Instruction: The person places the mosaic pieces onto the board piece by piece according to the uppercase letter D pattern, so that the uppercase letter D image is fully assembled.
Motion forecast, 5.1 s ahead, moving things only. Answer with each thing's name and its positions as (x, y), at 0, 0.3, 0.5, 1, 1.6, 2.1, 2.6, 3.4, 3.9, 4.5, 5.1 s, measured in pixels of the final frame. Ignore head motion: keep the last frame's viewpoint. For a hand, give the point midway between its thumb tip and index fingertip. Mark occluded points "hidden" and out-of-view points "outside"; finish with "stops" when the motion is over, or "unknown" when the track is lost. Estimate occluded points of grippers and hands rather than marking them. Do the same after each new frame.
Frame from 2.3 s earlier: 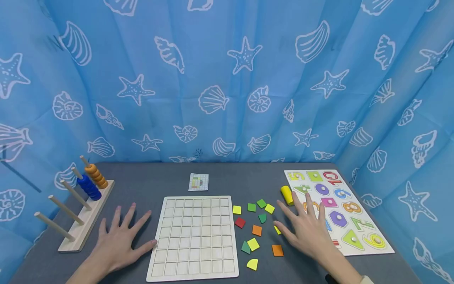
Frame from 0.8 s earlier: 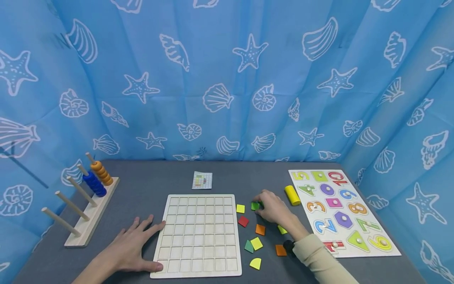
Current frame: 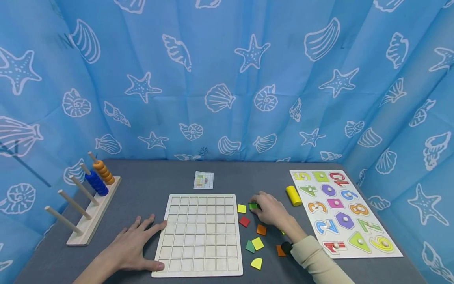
light green square tile: (253, 206) (247, 204) (238, 203) (207, 201) (183, 207) stops
right hand: (255, 209) (248, 207) (240, 204) (208, 204) (185, 210) (184, 211) (186, 213) (196, 205) (227, 198) (259, 201) (268, 207)

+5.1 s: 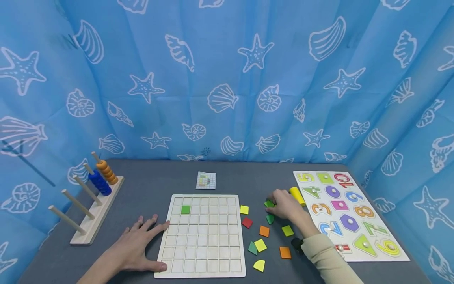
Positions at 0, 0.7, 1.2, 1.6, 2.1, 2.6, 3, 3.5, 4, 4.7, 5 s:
light green square tile: (270, 204) (268, 205) (260, 203) (248, 202) (224, 203) (202, 207) (196, 209) stops
right hand: (271, 209) (271, 210) (263, 206) (251, 204) (226, 205) (205, 208) (199, 210) (197, 210) (197, 213) (199, 211) (205, 208)

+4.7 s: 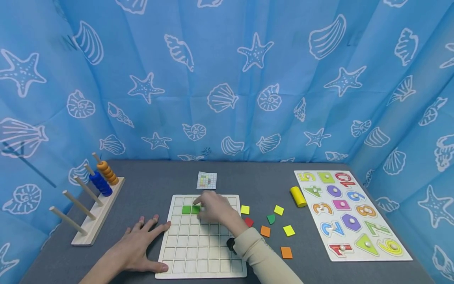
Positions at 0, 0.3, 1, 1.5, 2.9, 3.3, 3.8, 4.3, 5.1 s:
yellow square tile: (245, 209) (245, 209) (245, 209) (245, 209) (240, 206) (229, 205) (214, 209) (206, 208) (204, 209)
right hand: (200, 211) (206, 208) (234, 207) (247, 211) (242, 208) (231, 207) (217, 210) (210, 209) (207, 212)

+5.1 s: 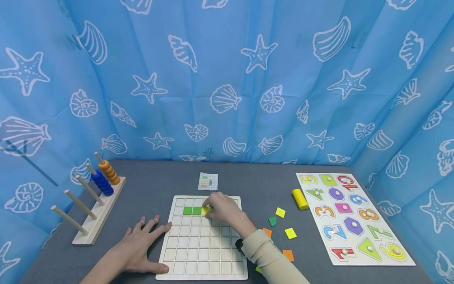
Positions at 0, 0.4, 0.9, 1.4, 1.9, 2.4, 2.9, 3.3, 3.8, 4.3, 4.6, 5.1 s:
dark green quarter-circle tile: (272, 221) (272, 221) (272, 221) (272, 221) (272, 221) (273, 220) (273, 219) (270, 219) (267, 219) (265, 220) (261, 219) (248, 219)
right hand: (208, 213) (208, 213) (208, 214) (209, 214) (222, 212) (250, 218) (270, 223) (271, 224) (266, 223) (263, 224) (260, 222) (246, 221)

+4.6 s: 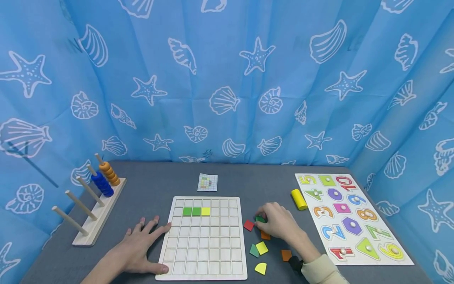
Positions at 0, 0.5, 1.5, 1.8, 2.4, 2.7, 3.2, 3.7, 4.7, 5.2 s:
dark green quarter-circle tile: (260, 219) (247, 219) (215, 219) stops
right hand: (259, 222) (245, 221) (213, 222) (213, 222) (215, 223) (216, 225) (220, 228) (219, 220) (250, 228) (254, 229)

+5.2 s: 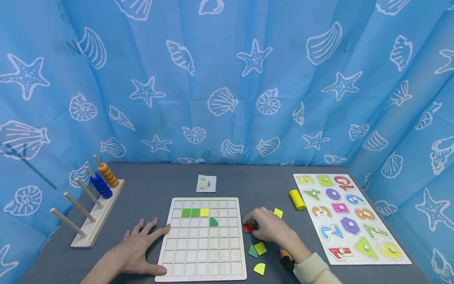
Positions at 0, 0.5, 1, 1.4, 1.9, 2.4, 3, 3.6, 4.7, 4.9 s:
red square tile: (248, 228) (248, 228) (245, 227) (238, 229) (225, 231) (214, 232) stops
right hand: (252, 229) (250, 231) (247, 231) (239, 232) (228, 234) (218, 235) (216, 236) (216, 237) (246, 243) (250, 249)

